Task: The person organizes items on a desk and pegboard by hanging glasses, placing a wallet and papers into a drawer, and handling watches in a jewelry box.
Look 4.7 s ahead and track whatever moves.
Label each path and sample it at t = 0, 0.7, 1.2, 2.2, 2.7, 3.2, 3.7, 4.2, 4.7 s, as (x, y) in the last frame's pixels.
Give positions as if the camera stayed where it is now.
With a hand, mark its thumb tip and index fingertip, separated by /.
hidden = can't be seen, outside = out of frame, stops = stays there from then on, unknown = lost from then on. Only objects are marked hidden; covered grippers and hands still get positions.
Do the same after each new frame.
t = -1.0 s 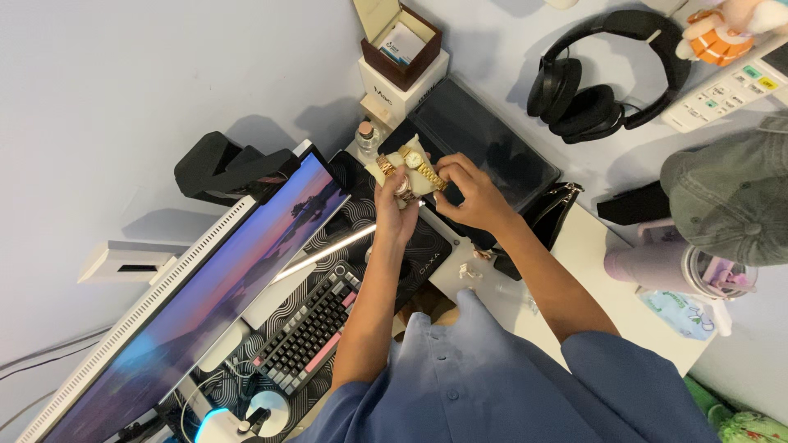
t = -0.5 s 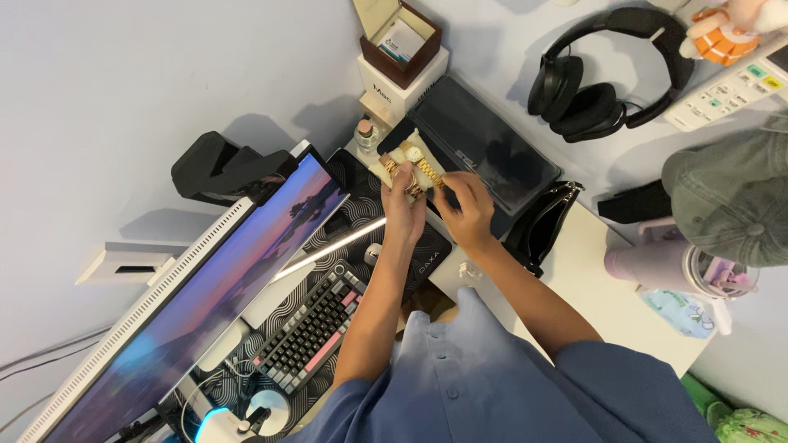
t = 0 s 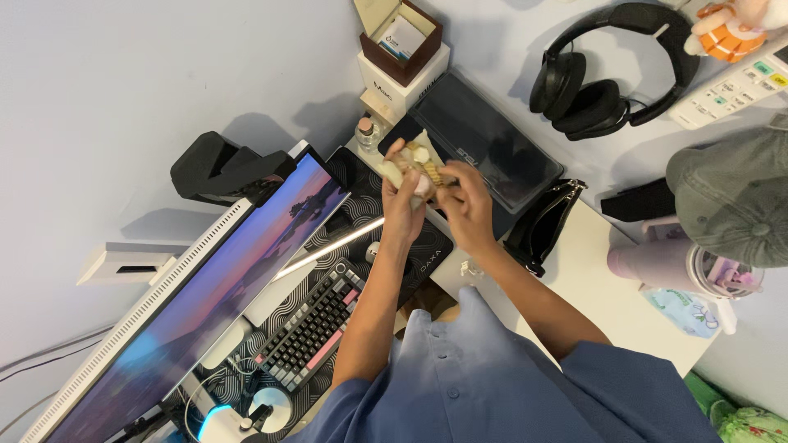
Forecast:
cream cushion with two gold watches: (414, 170) (418, 170) (421, 167) (429, 9) (417, 2) (418, 5) (422, 2) stops
brown wooden watch box with hinged lid: (403, 42) (403, 42) (403, 42) (403, 42) (403, 42) (403, 42) (403, 42) (413, 33) (420, 25)
left hand: (411, 171)/(404, 143) (389, 164)/(401, 154) (392, 158)/(403, 141) (407, 21)/(396, 15) (400, 17)/(392, 10) (409, 24)/(401, 22) (421, 25)/(404, 20) (402, 8)/outside (410, 4)/outside
right hand: (438, 190)/(440, 173) (437, 177)/(443, 162) (438, 167)/(438, 157) (435, 22)/outside (418, 37)/outside (424, 34)/(429, 4) (433, 23)/(440, 12) (429, 29)/(439, 7) (444, 36)/(449, 6)

